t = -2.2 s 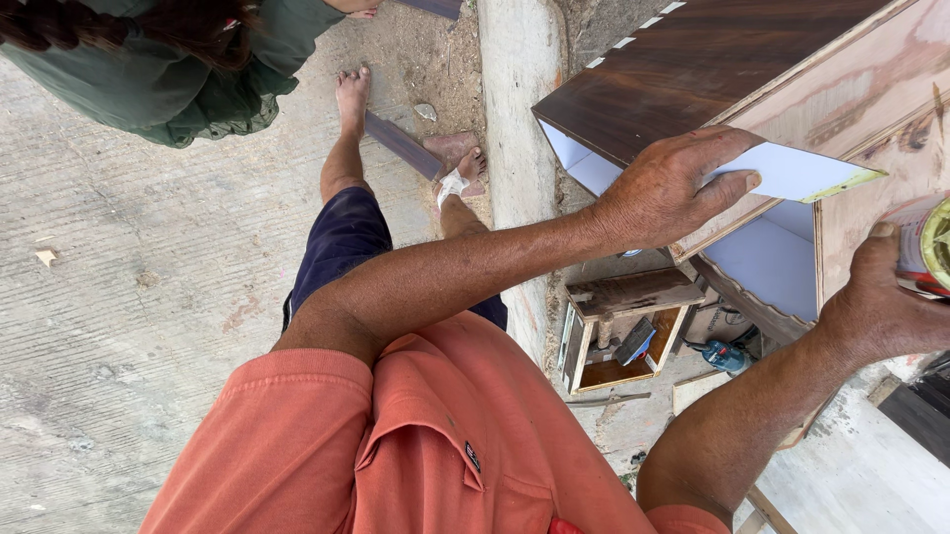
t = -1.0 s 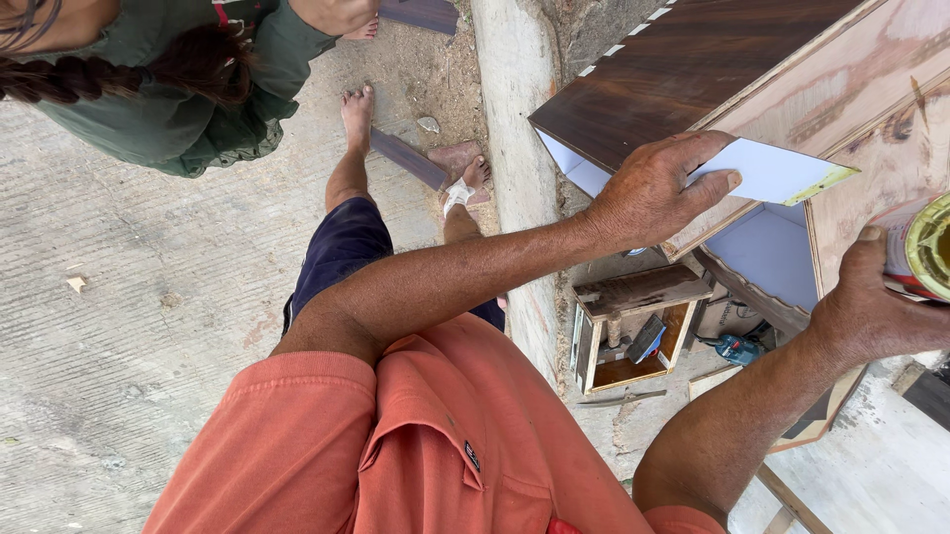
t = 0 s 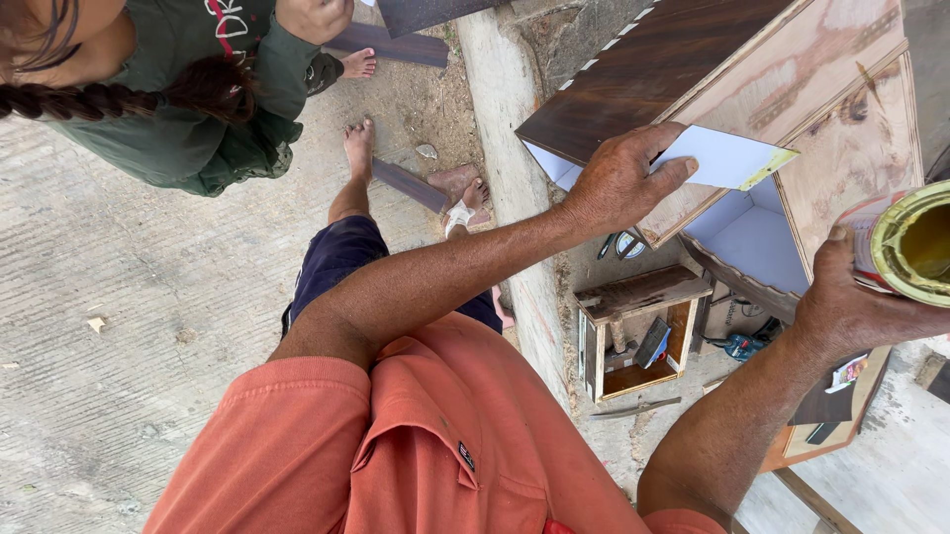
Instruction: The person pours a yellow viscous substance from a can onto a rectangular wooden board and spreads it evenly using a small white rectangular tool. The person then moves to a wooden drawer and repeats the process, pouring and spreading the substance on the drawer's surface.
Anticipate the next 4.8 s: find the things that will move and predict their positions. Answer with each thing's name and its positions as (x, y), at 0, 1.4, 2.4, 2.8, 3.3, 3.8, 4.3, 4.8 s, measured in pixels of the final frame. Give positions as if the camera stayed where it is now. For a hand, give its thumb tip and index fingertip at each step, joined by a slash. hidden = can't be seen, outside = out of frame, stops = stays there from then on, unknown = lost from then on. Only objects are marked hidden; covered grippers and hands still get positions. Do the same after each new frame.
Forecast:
white rectangular spreader card: (724, 157) (721, 71) (742, 76) (738, 78) (734, 83) (730, 78) (723, 75) (701, 70)
red and white glue can: (902, 245) (802, 158) (817, 147) (817, 147) (815, 152) (814, 150) (816, 150) (807, 153)
left hand: (693, 164)/(692, 144) (687, 75)/(699, 44) (706, 81)/(712, 53) (705, 83)/(709, 57) (703, 86)/(706, 67) (696, 82)/(701, 64) (687, 77)/(691, 52) (664, 73)/(670, 55)
right hand: (836, 253)/outside (759, 193)/(866, 148) (790, 188)/(881, 138) (790, 187)/(884, 134) (781, 194)/(885, 135) (779, 188)/(888, 135) (776, 187)/(886, 132) (761, 192)/(882, 143)

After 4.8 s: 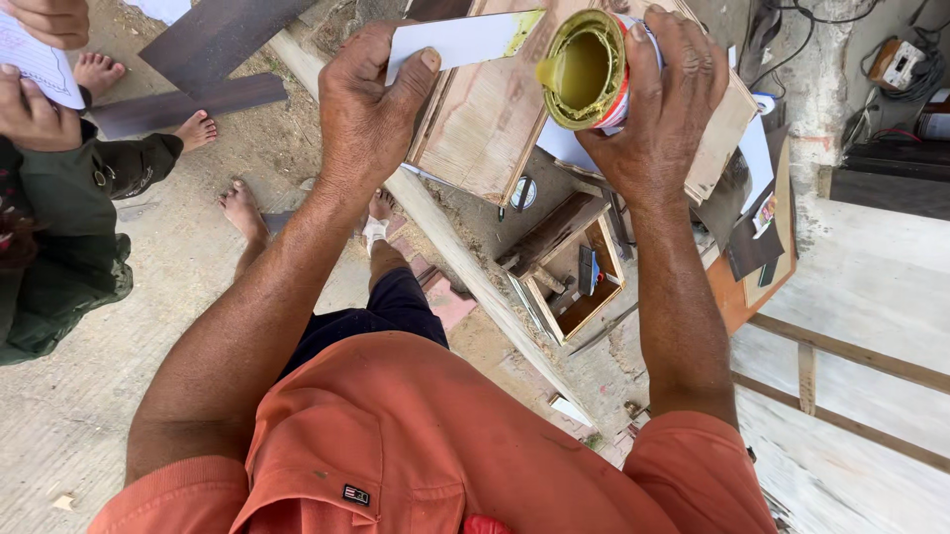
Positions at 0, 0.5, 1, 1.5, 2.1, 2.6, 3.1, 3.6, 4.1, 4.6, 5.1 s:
white rectangular spreader card: (463, 42) (494, 46) (548, 42) (568, 60) (517, 66) (529, 49) (448, 44) (383, 54) outside outside outside
red and white glue can: (594, 71) (591, 64) (588, 65) (587, 72) (596, 62) (589, 29) (627, 45) (668, 82) (630, 105) (636, 142) (628, 145)
left hand: (433, 58)/(430, 38) (464, 64)/(469, 48) (497, 61)/(518, 46) (517, 80)/(541, 63) (476, 65)/(495, 62) (507, 43)/(508, 39) (430, 50)/(426, 44) (373, 66)/(368, 48) outside outside outside
right hand: (583, 116)/(636, 45) (587, 113)/(621, 40) (582, 114)/(622, 41) (582, 114)/(623, 45) (564, 100)/(654, 37) (549, 70)/(641, 5) (577, 62)/(685, 13) (603, 114)/(709, 76) (575, 135)/(651, 115) (589, 151)/(647, 142) (577, 155)/(639, 144)

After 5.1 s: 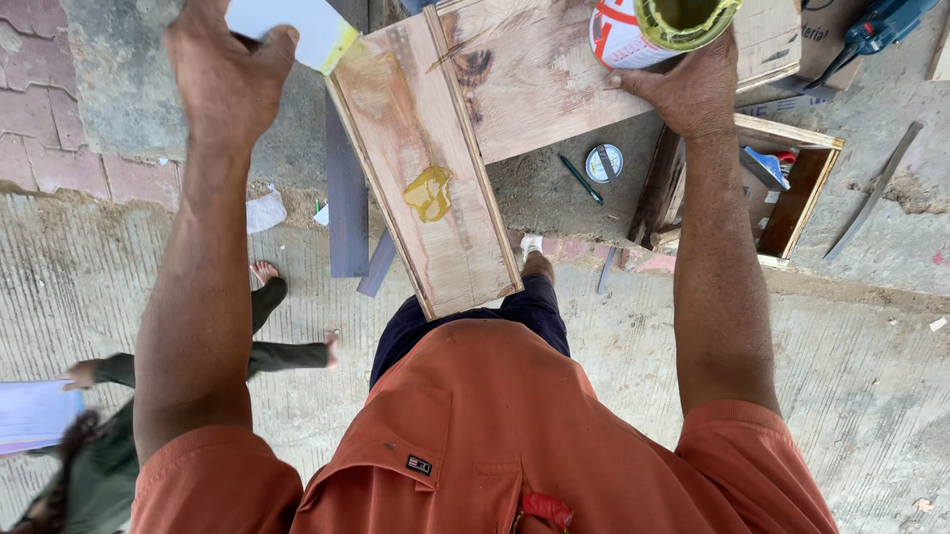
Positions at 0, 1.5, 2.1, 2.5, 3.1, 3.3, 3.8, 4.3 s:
white rectangular spreader card: (297, 25) hidden (377, 188) (354, 119) (344, 169) (344, 143) (320, 172) (349, 201)
red and white glue can: (658, 27) (656, 36) (657, 37) (652, 40) (647, 36) (657, 35) (689, 33) (681, 38)
right hand: (607, 91)/(674, 9) (613, 98)/(680, 21) (631, 88)/(694, 12) (630, 82)/(709, 5) (631, 76)/outside (634, 82)/(708, 0) (657, 80)/(712, 15) (653, 81)/(721, 8)

